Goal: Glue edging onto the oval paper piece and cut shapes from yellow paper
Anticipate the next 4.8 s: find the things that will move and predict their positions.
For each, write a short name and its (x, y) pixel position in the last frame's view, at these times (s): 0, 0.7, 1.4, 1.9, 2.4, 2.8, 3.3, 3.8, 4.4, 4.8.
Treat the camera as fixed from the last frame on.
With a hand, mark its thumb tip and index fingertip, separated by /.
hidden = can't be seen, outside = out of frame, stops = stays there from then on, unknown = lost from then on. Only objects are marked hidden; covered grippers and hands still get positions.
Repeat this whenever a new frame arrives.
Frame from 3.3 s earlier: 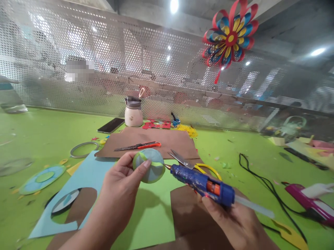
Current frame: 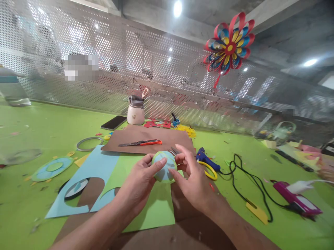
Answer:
blue paper oval with green edging: (164, 167) (167, 170) (168, 173) (171, 177) (172, 178) (173, 181) (173, 182) (172, 179) (171, 176) (170, 174)
left hand: (167, 159)/(166, 158) (169, 166)/(171, 159) (170, 165)/(172, 164) (173, 169)/(171, 169) (174, 170)/(173, 172) (177, 173)/(178, 175) (177, 174)/(179, 173) (176, 170)/(175, 171) (174, 170)/(174, 165) (172, 169)/(173, 164)
right hand: (171, 170)/(176, 147) (180, 161)/(179, 151) (180, 160)/(178, 163) (179, 161)/(175, 165) (179, 159)/(175, 167) (175, 162)/(175, 168) (173, 163)/(172, 158) (181, 162)/(176, 161) stops

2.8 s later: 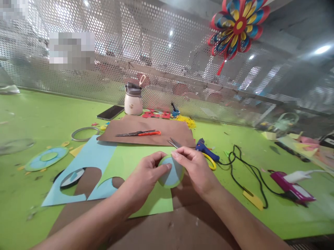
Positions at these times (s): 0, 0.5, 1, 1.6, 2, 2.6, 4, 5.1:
blue paper oval with green edging: (170, 172) (170, 173) (170, 169) (168, 167) (167, 165) (164, 161) (165, 170) (164, 174)
left hand: (174, 164)/(175, 166) (175, 164)/(177, 163) (174, 161)/(173, 161) (171, 161)/(172, 156) (169, 159)/(170, 155) (166, 153)/(167, 151) (172, 162)/(174, 157) (171, 165)/(171, 164)
right hand: (173, 153)/(173, 159) (171, 153)/(169, 148) (179, 153)/(174, 152) (182, 150)/(175, 151) (180, 151)/(173, 152) (177, 154)/(170, 154) (163, 150)/(162, 151) (174, 151)/(171, 155)

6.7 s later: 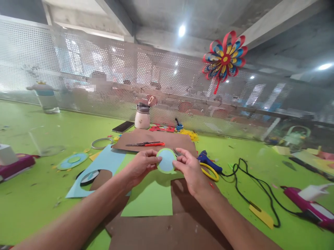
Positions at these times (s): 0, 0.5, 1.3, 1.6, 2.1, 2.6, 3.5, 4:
blue paper oval with green edging: (166, 160) (172, 171) (168, 169) (168, 169) (167, 169) (168, 170) (163, 172) (163, 171)
left hand: (165, 158)/(161, 158) (171, 166)/(167, 164) (168, 162)/(164, 162) (168, 162)/(165, 163) (168, 161)/(164, 162) (168, 163)/(165, 162) (165, 164)/(161, 162) (163, 165)/(160, 163)
right hand: (173, 160)/(176, 150) (175, 156)/(177, 148) (177, 155)/(177, 160) (176, 154)/(177, 160) (175, 155)/(176, 161) (175, 156)/(178, 162) (175, 160)/(176, 167) (172, 160)/(174, 167)

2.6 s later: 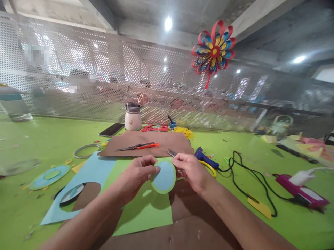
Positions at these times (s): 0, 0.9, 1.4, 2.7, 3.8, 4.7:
blue paper oval with green edging: (163, 176) (158, 179) (158, 178) (155, 185) (156, 181) (154, 169)
left hand: (163, 168)/(159, 167) (160, 170)/(156, 168) (157, 171)/(154, 169) (160, 175)/(159, 172) (162, 171)/(159, 169) (152, 157)/(153, 159)
right hand: (170, 159)/(174, 166) (170, 163)/(172, 171) (167, 164)/(170, 171) (168, 170)/(170, 178) (170, 165)/(170, 171) (173, 225)/(172, 226)

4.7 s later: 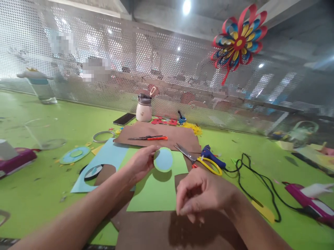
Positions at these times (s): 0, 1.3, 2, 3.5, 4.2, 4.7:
blue paper oval with green edging: (163, 160) (179, 156) (182, 153) (177, 165) stops
left hand: (162, 148)/(163, 150) (148, 131)/(149, 144) (164, 142)/(168, 144) (172, 162)/(171, 162) stops
right hand: (182, 210)/(179, 211) (185, 153)/(187, 141) (189, 149)/(191, 136) (188, 146)/(183, 145) (186, 152)/(184, 143) (186, 155)/(180, 146)

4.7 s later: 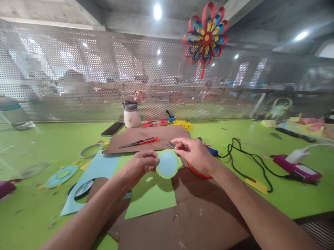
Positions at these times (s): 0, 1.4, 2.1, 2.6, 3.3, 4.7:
blue paper oval with green edging: (167, 164) (166, 164) (167, 165) (166, 163) (168, 161) (160, 155)
left hand: (161, 161)/(160, 160) (161, 160)/(159, 160) (162, 161)/(159, 162) (161, 160)/(158, 160) (162, 157)/(162, 158) (158, 157)/(155, 147)
right hand: (176, 151)/(169, 143) (176, 151)/(170, 144) (177, 152)/(172, 146) (180, 150)/(175, 145) (169, 154)/(170, 144) (167, 150)/(167, 159)

